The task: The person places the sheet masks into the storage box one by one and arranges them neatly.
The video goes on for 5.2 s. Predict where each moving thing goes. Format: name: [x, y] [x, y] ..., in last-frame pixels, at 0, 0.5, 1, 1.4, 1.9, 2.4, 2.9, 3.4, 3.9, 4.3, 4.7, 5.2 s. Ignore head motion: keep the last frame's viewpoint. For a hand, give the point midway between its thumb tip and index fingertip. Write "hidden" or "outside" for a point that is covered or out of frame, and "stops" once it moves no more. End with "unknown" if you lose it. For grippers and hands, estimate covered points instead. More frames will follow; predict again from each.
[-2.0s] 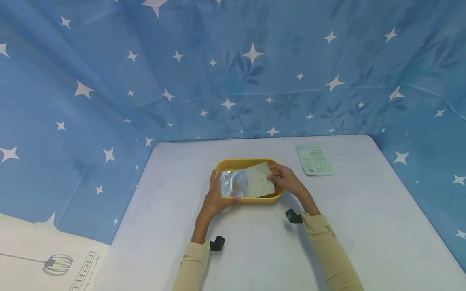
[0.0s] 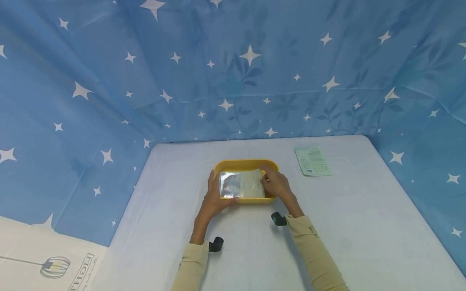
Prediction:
right hand: [265, 174] [264, 175] [265, 176] [265, 181] [265, 183] [264, 182] [266, 187] [266, 183] [265, 174] [273, 170] [301, 170] [340, 178]

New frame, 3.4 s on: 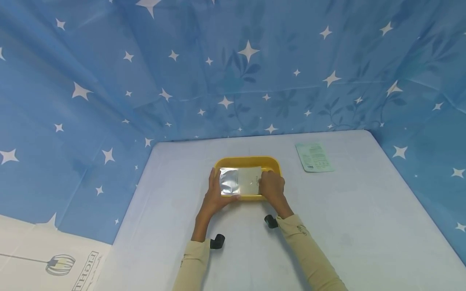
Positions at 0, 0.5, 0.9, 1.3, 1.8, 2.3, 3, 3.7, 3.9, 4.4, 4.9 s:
pale green sheet mask packet: [314, 157] [314, 157] [314, 157] [314, 157] [314, 157] [314, 157] [314, 157] [315, 157] [317, 159] [317, 159] [323, 161]
right hand: [266, 181] [266, 172] [273, 167] [301, 166] [341, 175] [342, 172] [339, 170] [340, 172] [342, 171] [340, 170] [348, 170]

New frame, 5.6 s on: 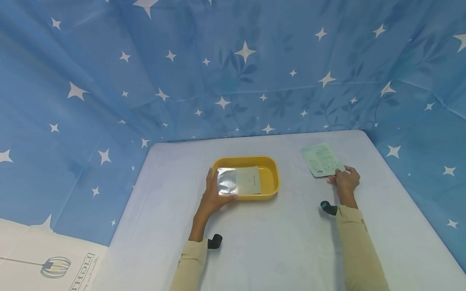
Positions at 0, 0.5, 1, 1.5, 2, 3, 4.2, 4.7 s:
pale green sheet mask packet: [323, 160] [317, 157] [299, 154] [278, 161] [262, 174] [247, 180] [239, 181] [238, 181]
right hand: [346, 169] [340, 166] [322, 159] [302, 159] [281, 162] [265, 167] [261, 173] [260, 173]

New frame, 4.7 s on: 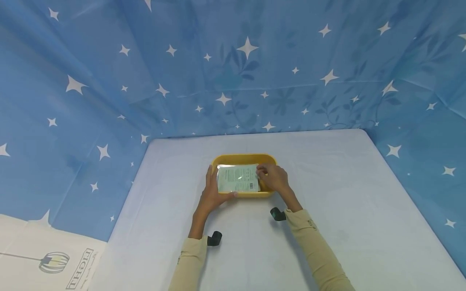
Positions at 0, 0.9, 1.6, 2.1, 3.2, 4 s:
right hand: [261, 171] [260, 171] [263, 168] [283, 170] [289, 189] [297, 193]

